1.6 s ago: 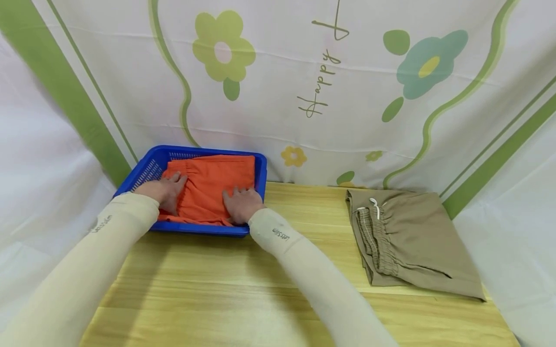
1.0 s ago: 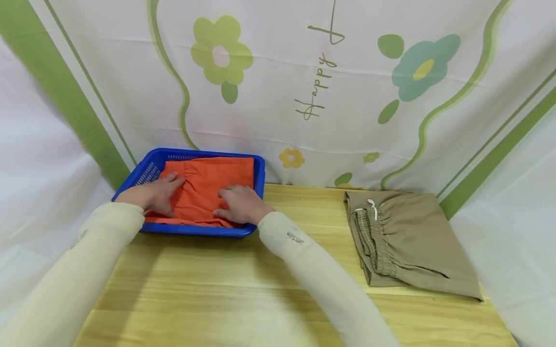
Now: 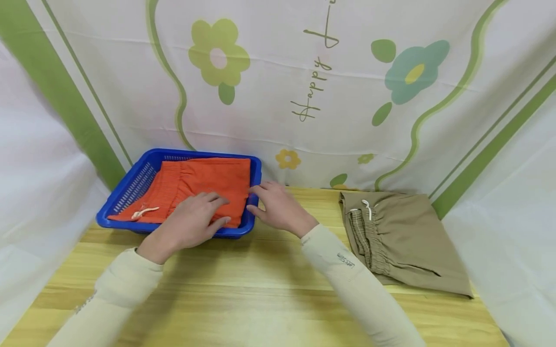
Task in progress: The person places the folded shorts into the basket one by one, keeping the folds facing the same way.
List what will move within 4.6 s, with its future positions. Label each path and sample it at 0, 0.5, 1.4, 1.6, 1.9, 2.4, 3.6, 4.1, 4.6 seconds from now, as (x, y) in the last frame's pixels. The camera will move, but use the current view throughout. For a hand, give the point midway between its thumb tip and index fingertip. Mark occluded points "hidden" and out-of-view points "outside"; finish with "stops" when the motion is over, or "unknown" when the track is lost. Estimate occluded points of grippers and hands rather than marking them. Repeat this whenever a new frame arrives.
folded khaki shorts: (400, 240) (400, 240) (400, 240) (400, 240) (400, 240) (396, 239) (346, 234) (329, 233) (328, 232)
left hand: (227, 212) (244, 228) stops
right hand: (246, 202) (283, 206) (364, 212) (381, 212) (389, 220) (380, 229) (329, 223) (313, 221) (316, 219)

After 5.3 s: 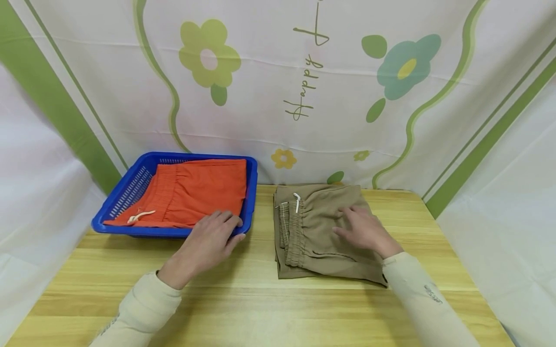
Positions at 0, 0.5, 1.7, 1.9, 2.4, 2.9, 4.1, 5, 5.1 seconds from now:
folded khaki shorts: (326, 231) (326, 231) (326, 231) (326, 231) (328, 232) (330, 236) (330, 239) (322, 219) (319, 217)
left hand: (242, 233) (272, 235) (283, 218) (280, 216) (290, 223) (300, 226) (297, 219) (288, 200) (285, 198)
right hand: (337, 220) (356, 215) (365, 223) (365, 224) (364, 226) (361, 232) (357, 223) (360, 206) (359, 204)

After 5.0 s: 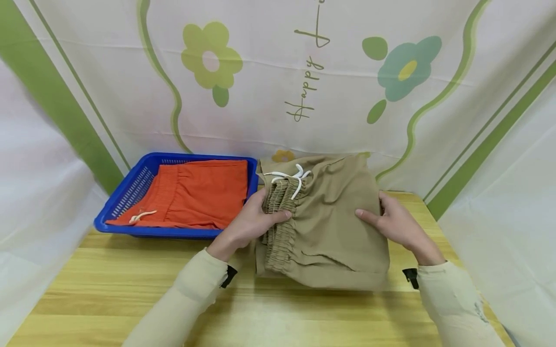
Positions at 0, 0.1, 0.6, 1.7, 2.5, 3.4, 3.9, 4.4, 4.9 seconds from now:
folded khaki shorts: (322, 220) (320, 218) (296, 210) (223, 195) (185, 189) (183, 190) (186, 194) stops
left hand: (288, 200) (285, 199) (257, 189) (185, 172) (142, 159) (145, 162) (154, 169) (147, 170) (148, 171)
right hand: (361, 207) (360, 205) (338, 198) (271, 180) (235, 175) (233, 176) (242, 178) (242, 181) (218, 186)

